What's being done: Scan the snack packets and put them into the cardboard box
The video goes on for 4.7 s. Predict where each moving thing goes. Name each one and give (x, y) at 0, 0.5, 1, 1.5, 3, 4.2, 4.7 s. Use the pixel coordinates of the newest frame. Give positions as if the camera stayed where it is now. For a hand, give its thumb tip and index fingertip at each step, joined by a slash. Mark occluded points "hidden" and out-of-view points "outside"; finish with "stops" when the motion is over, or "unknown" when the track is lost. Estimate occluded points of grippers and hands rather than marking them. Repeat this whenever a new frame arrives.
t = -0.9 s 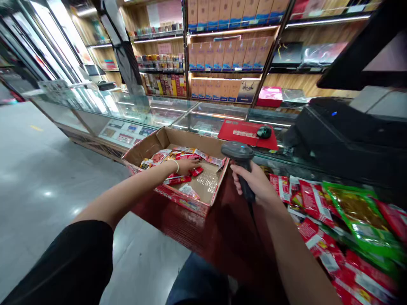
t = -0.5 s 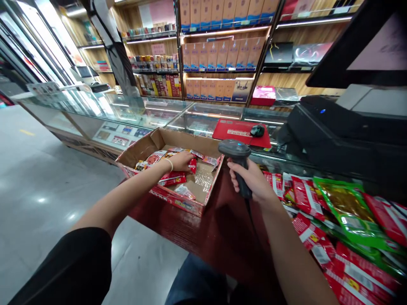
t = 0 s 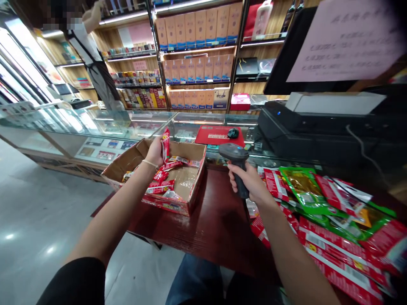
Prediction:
black barcode scanner: (237, 164) (279, 175) (267, 182) (268, 182) outside (216, 159) (201, 156)
long red snack packet: (165, 146) (236, 164) (227, 171) (227, 171) hidden (333, 191) (333, 191)
left hand: (170, 138)/(171, 141) (232, 164)/(227, 165) (225, 175)/(222, 175) (225, 174)/(220, 172) unknown
right hand: (229, 165)/(230, 165) (271, 174)/(272, 174) (261, 186)/(265, 180) (261, 186)/(264, 184) outside (206, 161)/(210, 161) (191, 160)/(196, 160)

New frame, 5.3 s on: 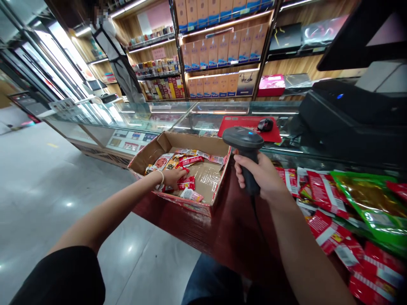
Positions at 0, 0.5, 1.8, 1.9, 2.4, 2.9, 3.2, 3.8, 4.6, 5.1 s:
black barcode scanner: (246, 152) (299, 165) (365, 196) (361, 194) (357, 194) (324, 197) (321, 195) outside hidden outside
long red snack packet: (185, 183) (185, 172) (262, 186) (263, 186) (256, 173) (248, 170) (247, 169) (308, 180) (406, 202) (392, 200)
left hand: (178, 190)/(184, 179) (185, 177)/(186, 174) (259, 174)/(275, 183) (264, 178)/(276, 185) (258, 174)/(254, 171) (251, 173)/(249, 172) (250, 173)/(248, 173) (318, 185)/(308, 180) outside outside
right hand: (234, 157)/(236, 155) (283, 170)/(279, 165) (355, 191)/(348, 193) (349, 190)/(343, 192) (345, 190)/(341, 192) (315, 199)/(316, 198) (310, 200)/(313, 202) outside unknown

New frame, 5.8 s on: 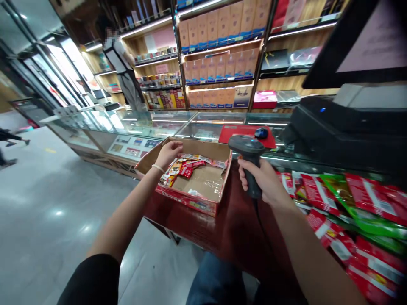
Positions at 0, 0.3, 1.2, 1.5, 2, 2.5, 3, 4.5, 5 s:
black barcode scanner: (249, 158) (229, 156) (242, 153) (261, 158) (337, 174) (343, 192) (311, 192) outside outside
white snack packet with clear window: hidden hidden (176, 165) (197, 157) (265, 152) (274, 181) (270, 178) (343, 193) (330, 194)
right hand: (238, 160)/(243, 162) (220, 159)/(224, 159) (232, 156)/(235, 158) (251, 160)/(252, 160) (326, 173)/(322, 176) (331, 189)/(331, 193) (302, 196)/(304, 196) outside outside

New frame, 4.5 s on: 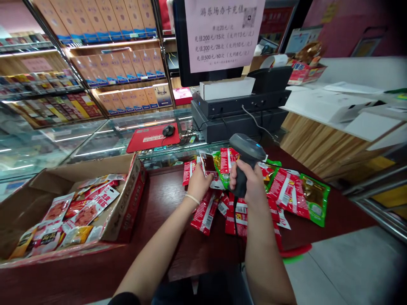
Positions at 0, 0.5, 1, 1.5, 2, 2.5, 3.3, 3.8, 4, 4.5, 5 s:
black barcode scanner: (245, 158) (232, 161) (180, 163) (108, 180) (113, 177) (163, 165) (199, 173) (197, 174) (196, 174) (200, 173) (195, 180)
white snack packet with clear window: (211, 169) (207, 172) (205, 174) stops
white snack packet with red lettering: (94, 206) (94, 206) (94, 206) (94, 206) (95, 203) (99, 165) (168, 175) (160, 183) (164, 183) (166, 178) (161, 174)
left hand: (212, 174)/(204, 163) (203, 178)/(199, 170) (127, 175)/(131, 171) (81, 207)/(83, 201) (90, 216)/(89, 209) (93, 171)/(99, 165) (166, 179)/(166, 175) (144, 177)/(165, 173) (150, 176)/(168, 172) (158, 178)/(156, 174) (155, 178)/(151, 173)
right hand: (237, 160)/(238, 169) (224, 162)/(227, 170) (169, 170)/(174, 169) (93, 187)/(108, 183) (98, 184)/(112, 180) (151, 172)/(158, 169) (191, 175)/(197, 176) (189, 177)/(195, 178) (189, 177)/(195, 178) (191, 179)/(199, 178) (189, 188)/(195, 185)

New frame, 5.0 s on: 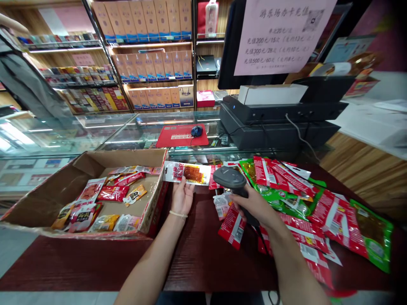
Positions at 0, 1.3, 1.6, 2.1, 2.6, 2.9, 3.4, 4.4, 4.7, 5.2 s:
black barcode scanner: (233, 186) outside outside (248, 189) (146, 169) (153, 165) (167, 158) (231, 182) (221, 187) (225, 186)
white snack packet with red lettering: (188, 174) (293, 218) (291, 221) stops
small yellow snack packet: (135, 195) (135, 195) (135, 195) (135, 195) (135, 195) (135, 195) (135, 192) (194, 183) (191, 177) (192, 178)
left hand: (185, 177)/(182, 171) (311, 241)/(315, 234) (304, 235)/(308, 226) (155, 187)/(162, 176) (106, 181)/(109, 178) (130, 197)/(135, 189) (133, 199)/(137, 189) (196, 179)/(198, 177) (193, 178)/(191, 173) (194, 178)/(189, 175)
right hand: (228, 195)/(232, 192) outside outside (231, 197)/(236, 198) (132, 178)/(144, 175) (139, 174)/(151, 171) (155, 167)/(163, 165) (224, 185)/(229, 184) (215, 193)/(219, 186) (217, 192)/(223, 190)

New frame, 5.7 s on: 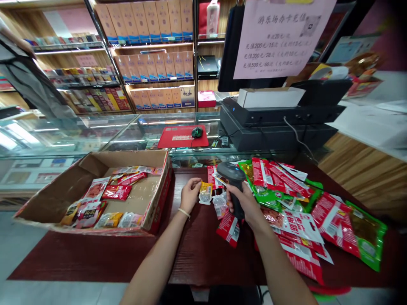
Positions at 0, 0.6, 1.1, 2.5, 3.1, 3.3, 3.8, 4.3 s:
black barcode scanner: (233, 182) (229, 181) (183, 177) (244, 199) (240, 206) (250, 203) (240, 195) (195, 177)
small pink and clear snack packet: (130, 220) (130, 220) (130, 220) (200, 180) (201, 185) (209, 191) (215, 201) hidden
left hand: (203, 184)/(202, 181) (194, 187)/(195, 179) (129, 188)/(133, 185) (202, 184)/(202, 180) (203, 190)/(199, 186) (209, 194)/(205, 190) (205, 199)/(212, 191) (136, 168)/(142, 165)
right hand: (226, 185)/(231, 185) (221, 185)/(226, 190) (172, 187)/(184, 190) (234, 204)/(241, 199) (232, 213)/(237, 209) (241, 209)/(248, 208) (230, 202)/(238, 203) (183, 184)/(190, 184)

